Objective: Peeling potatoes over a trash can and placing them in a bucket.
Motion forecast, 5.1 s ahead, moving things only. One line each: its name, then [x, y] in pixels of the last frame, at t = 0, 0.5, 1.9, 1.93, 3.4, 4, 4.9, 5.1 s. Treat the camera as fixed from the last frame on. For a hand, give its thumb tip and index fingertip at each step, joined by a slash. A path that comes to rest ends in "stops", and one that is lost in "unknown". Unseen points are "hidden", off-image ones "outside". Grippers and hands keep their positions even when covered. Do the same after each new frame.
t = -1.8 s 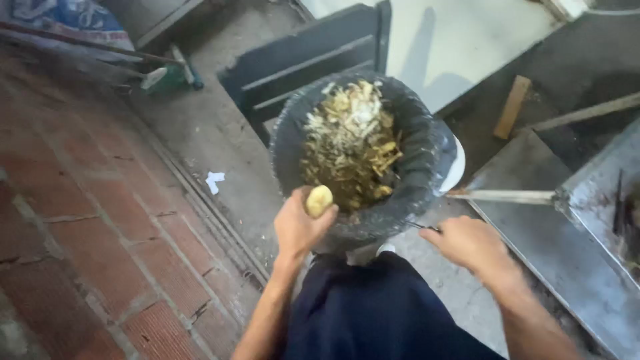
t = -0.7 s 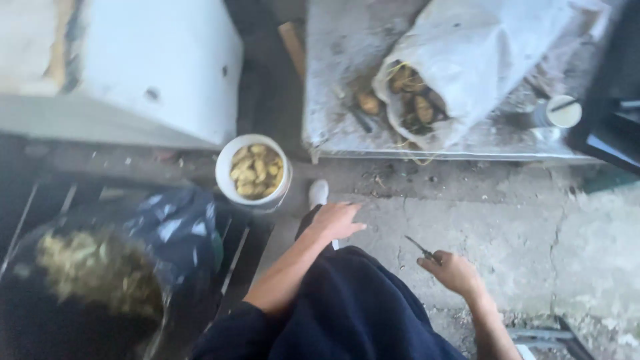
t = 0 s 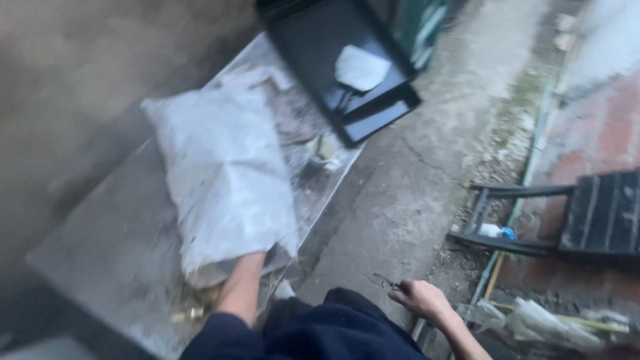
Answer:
small metal peeler: [390, 283] [383, 267] outside outside outside outside outside outside
left hand: [285, 206]/[279, 192] [270, 269]/[257, 252] outside outside outside outside outside outside
right hand: [392, 294]/[404, 294] [388, 279]/[394, 273] outside outside outside outside outside outside

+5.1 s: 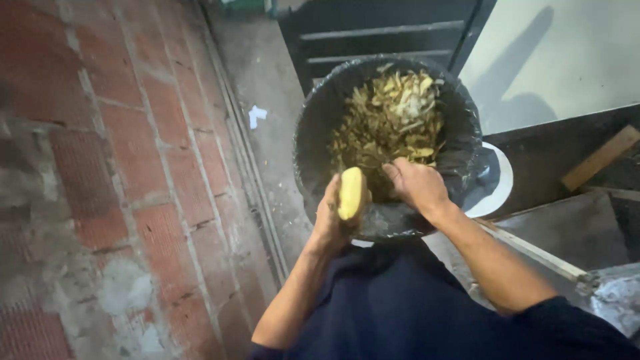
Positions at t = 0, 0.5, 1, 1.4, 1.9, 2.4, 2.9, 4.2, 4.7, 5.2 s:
small metal peeler: [385, 172] [371, 200] [360, 182] [349, 214] [348, 205] [361, 208] [355, 214] [357, 219] [348, 221] [365, 198]
oval potato: [350, 193] [341, 187] [338, 195] [328, 186] [333, 192] [326, 194] [337, 201] [339, 207] [329, 196] [336, 207]
left hand: [333, 180]/[361, 194] [318, 178]/[348, 185] [324, 179]/[349, 189] [307, 174]/[335, 177] [311, 178]/[339, 192] [310, 176]/[341, 192] [320, 180]/[344, 195] [325, 187]/[346, 206] [315, 180]/[337, 189] [322, 188]/[347, 197]
right hand: [386, 176]/[400, 180] [370, 205]/[384, 202] [360, 189]/[374, 188] [352, 218]/[364, 210] [354, 213]/[365, 206] [362, 213]/[373, 210] [367, 212]/[373, 201] [360, 230]/[373, 220] [353, 230]/[364, 222] [370, 201]/[381, 202]

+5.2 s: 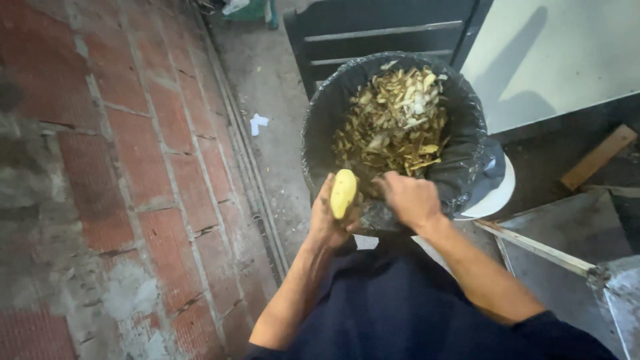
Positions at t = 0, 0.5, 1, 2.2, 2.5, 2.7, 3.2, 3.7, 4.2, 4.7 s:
small metal peeler: [372, 183] [364, 192] [371, 199] [364, 197] [372, 178] [369, 193] [360, 181] [362, 191] [385, 168] [371, 196]
left hand: [329, 175]/[355, 183] [326, 169]/[349, 183] [334, 180]/[352, 184] [312, 168]/[344, 175] [325, 172]/[356, 183] [316, 171]/[348, 178] [322, 173]/[346, 182] [319, 175]/[344, 181] [326, 175]/[350, 180] [330, 176]/[351, 184]
right hand: [377, 185]/[388, 186] [364, 199]/[378, 194] [378, 186]/[387, 188] [367, 199]/[381, 197] [375, 176]/[390, 179] [376, 190]/[386, 187] [360, 187]/[374, 186] [360, 200]/[373, 191] [382, 174]/[397, 176] [379, 190]/[389, 185]

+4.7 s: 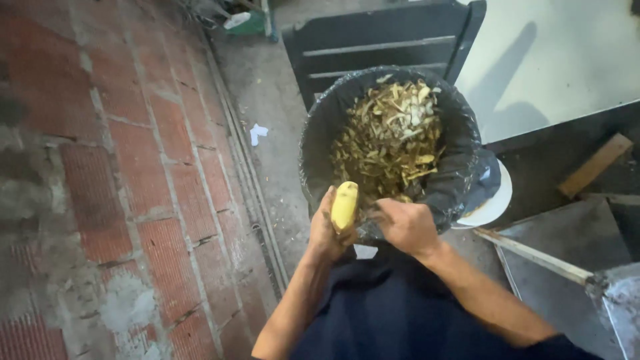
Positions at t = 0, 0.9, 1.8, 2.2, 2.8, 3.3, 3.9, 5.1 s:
small metal peeler: [368, 209] [384, 196] [373, 208] [380, 190] [370, 197] [386, 179] [399, 179] [380, 197]
oval potato: [345, 205] [356, 195] [351, 203] [348, 204] [344, 197] [349, 195] [362, 192] [362, 201]
left hand: [328, 190]/[348, 197] [358, 208]/[348, 185] [358, 213]/[341, 187] [349, 217]/[336, 188] [357, 216]/[337, 190] [362, 211]/[350, 187] [364, 202]/[363, 180] [386, 210]/[363, 195]
right hand: [376, 203]/[385, 199] [387, 196]/[391, 207] [375, 205]/[389, 205] [378, 193]/[389, 199] [371, 211]/[382, 210] [379, 191]/[392, 194] [401, 186]/[408, 184] [389, 206]/[394, 198]

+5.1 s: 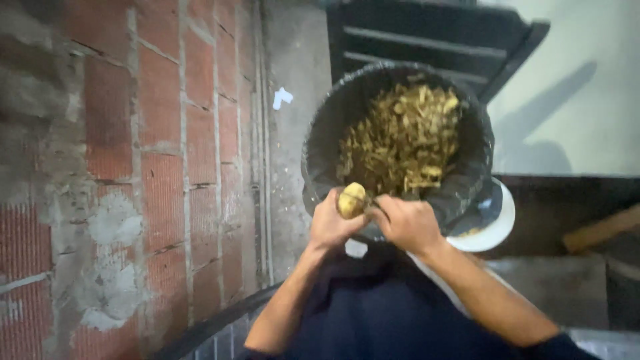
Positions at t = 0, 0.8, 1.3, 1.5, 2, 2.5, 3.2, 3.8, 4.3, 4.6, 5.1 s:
small metal peeler: [368, 201] [407, 233] [429, 346] outside outside outside outside outside [434, 223] [428, 220] [406, 209]
oval potato: [351, 200] [339, 185] [443, 275] [502, 301] hidden hidden hidden hidden hidden hidden hidden
long potato: hidden hidden hidden hidden hidden hidden outside [457, 313] [366, 225] [344, 184] [354, 191]
left hand: [370, 215]/[354, 195] [346, 200]/[339, 169] [440, 293]/[456, 262] [493, 317]/[512, 289] outside outside outside [452, 297]/[470, 304] [364, 192]/[381, 200] [342, 166]/[362, 174] [347, 180]/[363, 180]
right hand: [374, 212]/[382, 206] [407, 227]/[421, 244] [424, 356]/outside outside outside outside outside outside [434, 224]/[436, 219] unknown

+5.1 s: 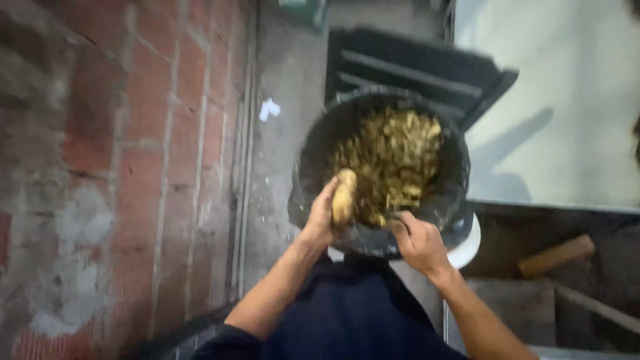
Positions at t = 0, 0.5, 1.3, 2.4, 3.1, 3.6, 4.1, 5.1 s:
small metal peeler: [393, 217] [380, 210] [374, 199] [336, 213] [369, 214] [379, 203] [373, 204] [354, 202]
long potato: [344, 197] [355, 227] [341, 212] [330, 190] [334, 218] [335, 198] [326, 204] [323, 217]
left hand: [338, 186]/[353, 187] [343, 208]/[359, 210] [332, 204]/[350, 204] [322, 173]/[341, 186] [323, 197]/[348, 203] [325, 189]/[344, 193] [319, 182]/[342, 196] [313, 193]/[337, 214]
right hand: [395, 227]/[396, 225] [380, 221]/[392, 221] [378, 206]/[385, 212] [348, 212]/[357, 214] [371, 207]/[382, 214] [374, 208]/[381, 215] [369, 203]/[380, 210] [352, 211]/[361, 215]

